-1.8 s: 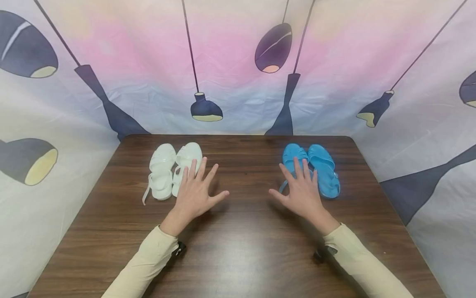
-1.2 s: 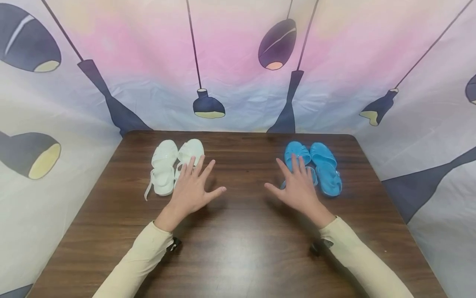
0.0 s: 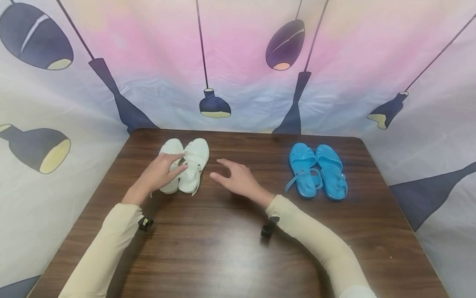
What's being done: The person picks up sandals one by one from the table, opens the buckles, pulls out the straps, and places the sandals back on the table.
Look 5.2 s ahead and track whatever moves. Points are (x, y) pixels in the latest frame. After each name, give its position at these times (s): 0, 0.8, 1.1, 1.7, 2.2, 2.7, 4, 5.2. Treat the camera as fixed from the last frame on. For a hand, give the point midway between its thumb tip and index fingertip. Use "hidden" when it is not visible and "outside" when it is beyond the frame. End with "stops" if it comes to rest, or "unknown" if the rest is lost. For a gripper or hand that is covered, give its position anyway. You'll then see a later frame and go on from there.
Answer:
white sandal: (193, 166) (193, 166) (193, 166) (193, 166) (199, 165) (223, 166) (254, 189) (254, 188)
left hand: (179, 160) (181, 163) (180, 163) (181, 162) (188, 161) (211, 164) (243, 185) (261, 189)
right hand: (208, 167) (191, 166) (189, 169) (190, 170) (199, 167) (223, 168) (255, 189) (258, 199)

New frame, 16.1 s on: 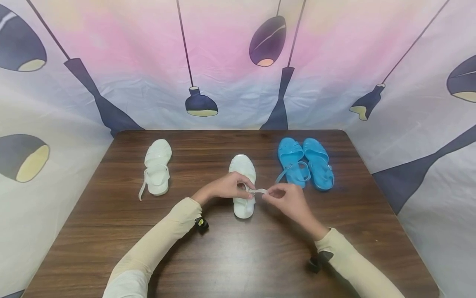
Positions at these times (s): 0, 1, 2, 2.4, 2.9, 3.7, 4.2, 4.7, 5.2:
left hand: (248, 195) (241, 184) (242, 186) (241, 186) (238, 182) (243, 188) (236, 182) (246, 187) (243, 191)
right hand: (258, 196) (252, 191) (244, 192) stops

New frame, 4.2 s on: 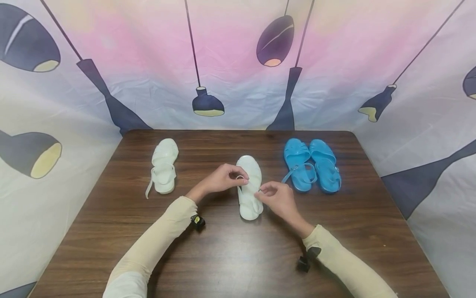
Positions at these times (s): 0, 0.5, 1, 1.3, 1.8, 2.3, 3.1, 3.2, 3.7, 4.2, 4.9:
left hand: (242, 182) (252, 188) (249, 191) (245, 188) (239, 185) (236, 183) (244, 175) (246, 175) (242, 170) (235, 192) (237, 199)

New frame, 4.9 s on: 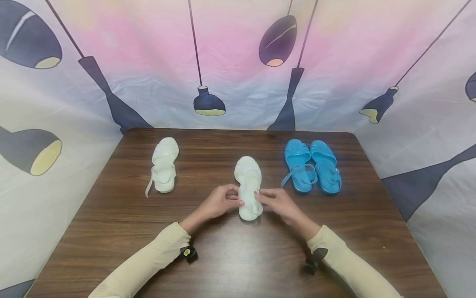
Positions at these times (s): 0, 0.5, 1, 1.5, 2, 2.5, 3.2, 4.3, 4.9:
white sandal: (249, 188) (240, 179) (222, 167) (205, 159) (194, 158) (190, 162) (190, 162) (189, 163) hidden
white sandal: (164, 166) (164, 166) (164, 166) (164, 166) (164, 166) (164, 166) (163, 165) (157, 150) (188, 151)
left hand: (237, 199) (228, 189) (210, 175) (183, 161) (148, 159) (147, 165) (147, 168) (138, 154) (169, 155)
right hand: (249, 195) (241, 185) (224, 172) (206, 163) (194, 161) (189, 164) (189, 164) (177, 155) (184, 153)

